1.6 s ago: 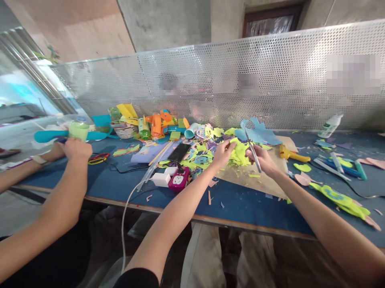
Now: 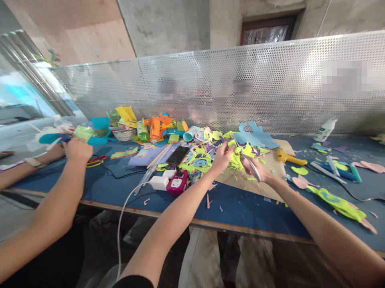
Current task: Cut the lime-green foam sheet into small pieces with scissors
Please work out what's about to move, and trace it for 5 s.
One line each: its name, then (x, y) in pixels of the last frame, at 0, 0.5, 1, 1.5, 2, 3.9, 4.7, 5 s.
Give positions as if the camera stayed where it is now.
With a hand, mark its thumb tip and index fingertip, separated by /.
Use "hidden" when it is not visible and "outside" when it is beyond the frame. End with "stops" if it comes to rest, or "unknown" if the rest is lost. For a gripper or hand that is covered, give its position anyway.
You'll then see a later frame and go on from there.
silver metal scissors: (249, 163) (249, 162) (248, 161) (249, 161) (250, 161) (253, 155) (250, 161) (250, 161)
right hand: (239, 164)/(245, 166) (242, 163)/(246, 166) (241, 162)/(247, 165) (246, 163)/(247, 166) (240, 163)/(250, 167) (246, 156)/(250, 159) (244, 163)/(249, 168) (242, 163)/(251, 168)

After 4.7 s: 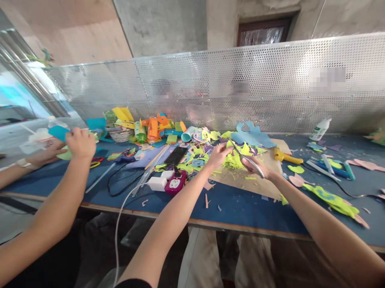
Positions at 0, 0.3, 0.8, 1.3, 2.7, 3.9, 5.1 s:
left hand: (233, 147)/(232, 154) (233, 147)/(231, 154) (231, 147)/(230, 153) (227, 144)/(225, 152) stops

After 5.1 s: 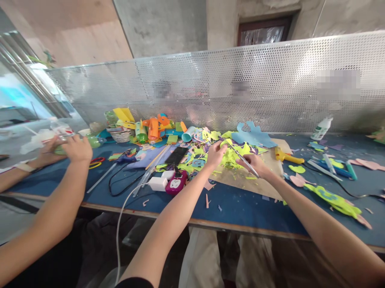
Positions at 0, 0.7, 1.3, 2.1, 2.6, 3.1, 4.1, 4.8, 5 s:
silver metal scissors: (244, 161) (253, 155) (250, 159) (250, 161) (251, 161) (244, 161) stops
lime-green foam piece: (229, 148) (233, 148) (236, 149) (237, 150) (237, 150) (230, 150) stops
left hand: (227, 145)/(223, 153) (232, 147)/(231, 153) (240, 152)/(239, 152) (232, 146)/(232, 146) (227, 143)/(229, 145) (228, 142)/(229, 144) (232, 144)/(232, 148) (232, 144)/(231, 151) (232, 145)/(232, 147)
right hand: (236, 162)/(248, 166) (244, 155)/(243, 154) (242, 155)/(242, 157) (250, 167)/(249, 162) (249, 164)/(256, 165) (237, 160)/(242, 163) (237, 162)/(237, 164) (237, 161)/(241, 166) (235, 160)/(245, 167)

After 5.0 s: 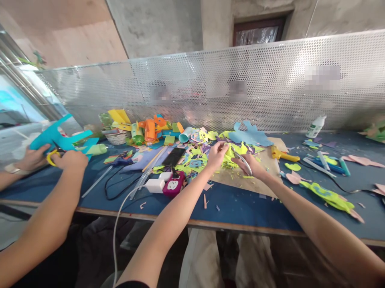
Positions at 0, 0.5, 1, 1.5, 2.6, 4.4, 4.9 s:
silver metal scissors: (243, 161) (251, 157) (245, 161) (243, 161) (249, 154) (252, 157) (252, 157)
left hand: (229, 145)/(228, 147) (226, 144)/(222, 141) (229, 146)/(222, 140) (229, 146)/(222, 140) (233, 150)/(232, 147) (230, 148)/(232, 152) (231, 149)/(232, 151)
right hand: (233, 160)/(242, 166) (244, 154)/(251, 157) (237, 162)/(241, 165) (236, 163)/(241, 165) (243, 157)/(247, 154) (251, 163)/(252, 156) unknown

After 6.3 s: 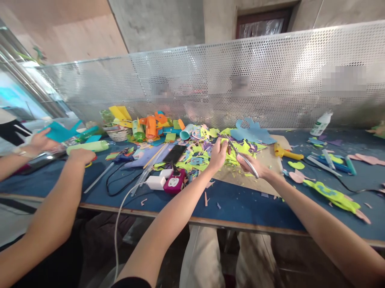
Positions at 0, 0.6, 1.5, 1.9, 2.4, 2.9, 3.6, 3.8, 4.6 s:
silver metal scissors: (245, 160) (248, 160) (247, 158) (247, 160) (246, 159) (257, 148) (251, 151) stops
left hand: (228, 140)/(228, 147) (232, 143)/(229, 149) (231, 142)/(225, 149) (232, 145)/(227, 153) (233, 146)/(229, 152) (235, 149)/(231, 153) (238, 157)/(236, 145) (239, 156)/(239, 147) (238, 154)/(236, 151)
right hand: (235, 158)/(241, 164) (236, 158)/(243, 165) (237, 160)/(246, 164) (237, 159)/(245, 164) (235, 158)/(249, 163) (253, 151)/(254, 150) (244, 151)/(246, 158) (243, 150)/(248, 158) (243, 153)/(244, 157)

